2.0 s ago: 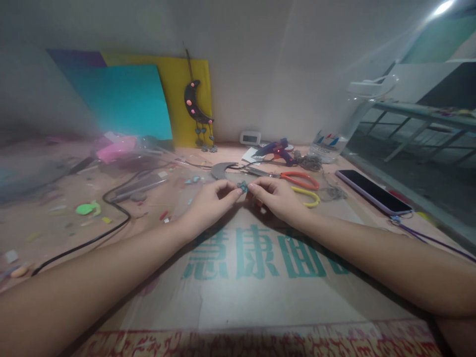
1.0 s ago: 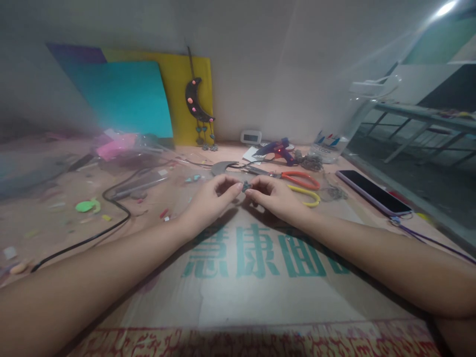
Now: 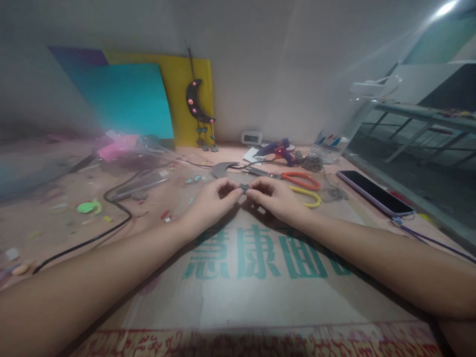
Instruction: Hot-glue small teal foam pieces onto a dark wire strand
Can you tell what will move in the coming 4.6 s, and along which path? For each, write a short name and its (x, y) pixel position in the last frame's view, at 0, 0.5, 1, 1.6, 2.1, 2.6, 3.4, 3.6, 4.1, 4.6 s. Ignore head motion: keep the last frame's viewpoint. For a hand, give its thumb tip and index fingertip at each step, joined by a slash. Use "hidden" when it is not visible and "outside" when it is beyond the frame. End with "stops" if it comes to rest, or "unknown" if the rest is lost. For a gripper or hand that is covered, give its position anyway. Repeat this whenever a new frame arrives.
left hand: (243, 190)/(239, 196) (239, 193)/(241, 193) (242, 193)/(241, 197) (242, 189)/(239, 191) (240, 191)/(239, 193) (229, 179)/(230, 188) (243, 191)/(242, 190) stops

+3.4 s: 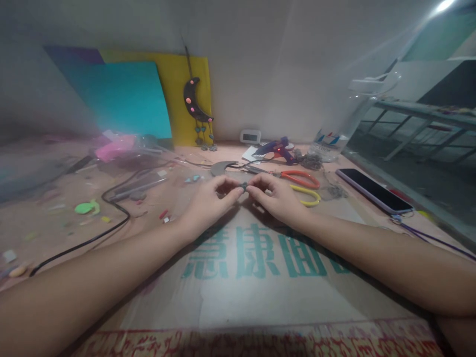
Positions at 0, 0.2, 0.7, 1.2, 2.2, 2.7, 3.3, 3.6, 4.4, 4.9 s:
small teal foam star: (244, 186) (243, 185) (244, 188) (243, 188) (242, 191) (243, 187) (241, 184) (235, 179) stops
dark wire strand: hidden hidden hidden hidden hidden hidden (244, 191) (247, 187) (252, 197) (256, 202)
left hand: (242, 190)/(241, 189) (241, 189)/(237, 193) (243, 191)/(240, 191) (240, 189)/(238, 192) (242, 190)/(240, 194) (241, 189)/(238, 191) (238, 186)/(235, 187) (233, 182)/(231, 183) stops
right hand: (248, 188)/(249, 191) (250, 185)/(248, 189) (248, 188)/(247, 190) (246, 191)/(244, 186) (245, 192)/(245, 193) (247, 189)/(246, 191) (248, 195)/(244, 196) (253, 189)/(255, 188) (270, 164)/(275, 177) (274, 184)/(282, 173)

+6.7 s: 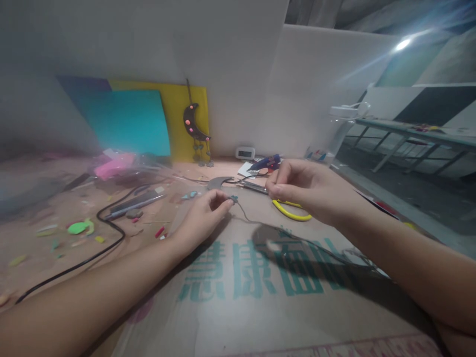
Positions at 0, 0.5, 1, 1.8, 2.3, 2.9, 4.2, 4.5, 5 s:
small teal foam star: (234, 198) (235, 199) (235, 199) (231, 219) (231, 219) (231, 219) (241, 206) stops
dark wire strand: (260, 224) (260, 225) (262, 224) (248, 218) (248, 219) hidden hidden hidden (261, 223)
left hand: (233, 201)/(230, 203) (233, 201)/(230, 203) (234, 201)/(230, 204) (237, 206)/(238, 203) (240, 212)/(237, 217) (223, 191)/(221, 207) (225, 203)/(232, 200) (239, 209)/(239, 212) (237, 208)/(235, 212)
right hand: (269, 189)/(283, 192) (264, 187)/(265, 190) (272, 183)/(284, 182) (252, 210)/(236, 209) (250, 213)/(240, 220) (237, 218)/(230, 215) (246, 202)/(246, 207) (247, 201)/(247, 207) (257, 198)/(252, 197)

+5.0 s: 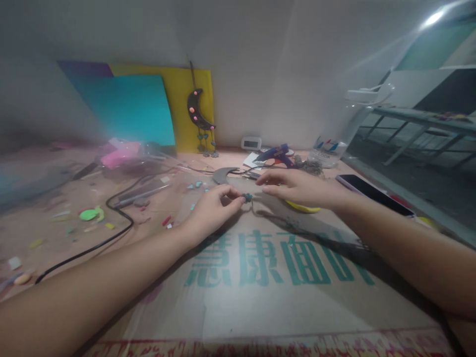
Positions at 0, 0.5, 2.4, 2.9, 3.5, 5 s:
small teal foam star: (248, 197) (249, 197) (228, 175) stops
dark wire strand: (268, 214) (287, 220) (254, 195) stops
blue hot glue gun: (276, 154) (276, 154) (276, 184) (271, 186) stops
left hand: (243, 199)/(241, 202) (243, 200)/(242, 202) (226, 180)/(226, 182) (227, 180)/(227, 183) stops
right hand: (264, 189)/(259, 187) (287, 165)/(286, 152) (267, 194)/(267, 188) stops

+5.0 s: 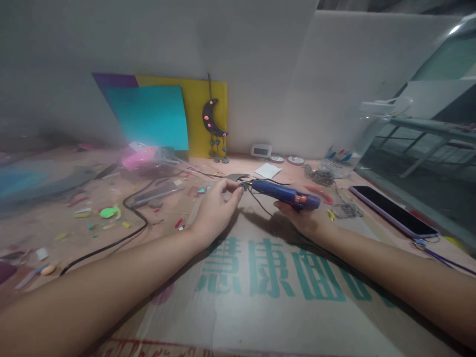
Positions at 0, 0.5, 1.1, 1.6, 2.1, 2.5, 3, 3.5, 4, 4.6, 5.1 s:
small teal foam star: (244, 185) (244, 185) (243, 184) (243, 184) (241, 181) (255, 197) (256, 201) (255, 201) (254, 195) (257, 204) (257, 206)
dark wire strand: (263, 206) (264, 206) (265, 205) (266, 205) (268, 202) (294, 236) (299, 240) (297, 240) (261, 206) stops
blue hot glue gun: (284, 194) (285, 193) (283, 194) (283, 194) (291, 189) (300, 155) (292, 165) stops
left hand: (241, 188)/(240, 192) (240, 188)/(240, 191) (239, 187)/(239, 190) (239, 188)/(238, 190) (238, 185)/(237, 188) (250, 200)/(248, 202) (251, 202)/(249, 205) (252, 202)/(250, 205) (248, 198)/(247, 201) (252, 206)/(251, 210) (253, 207)/(251, 210)
right hand: (276, 200)/(279, 199) (276, 200)/(282, 200) (276, 201)/(280, 200) (276, 201)/(280, 200) (281, 197)/(282, 197) (295, 162)/(297, 163) (295, 173)/(295, 169) unknown

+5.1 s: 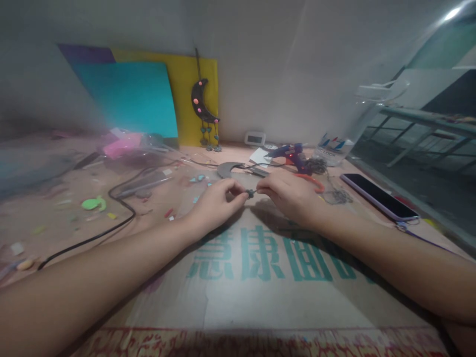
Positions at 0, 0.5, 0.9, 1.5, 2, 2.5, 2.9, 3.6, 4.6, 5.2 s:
left hand: (246, 195)/(244, 198) (245, 192)/(244, 197) (246, 193)/(244, 197) (248, 198)/(246, 202) (249, 198)/(250, 199) (252, 197)/(254, 204) (251, 194)/(252, 202) (250, 193)/(250, 201) (249, 195)/(251, 201) (251, 199)/(254, 199)
right hand: (262, 191)/(258, 192) (260, 190)/(252, 181) (261, 190)/(260, 193) (259, 187)/(259, 195) (255, 187)/(258, 194) (254, 188)/(257, 196) (254, 189)/(253, 193) (259, 183)/(257, 177) (258, 188)/(256, 190) (258, 190)/(257, 194)

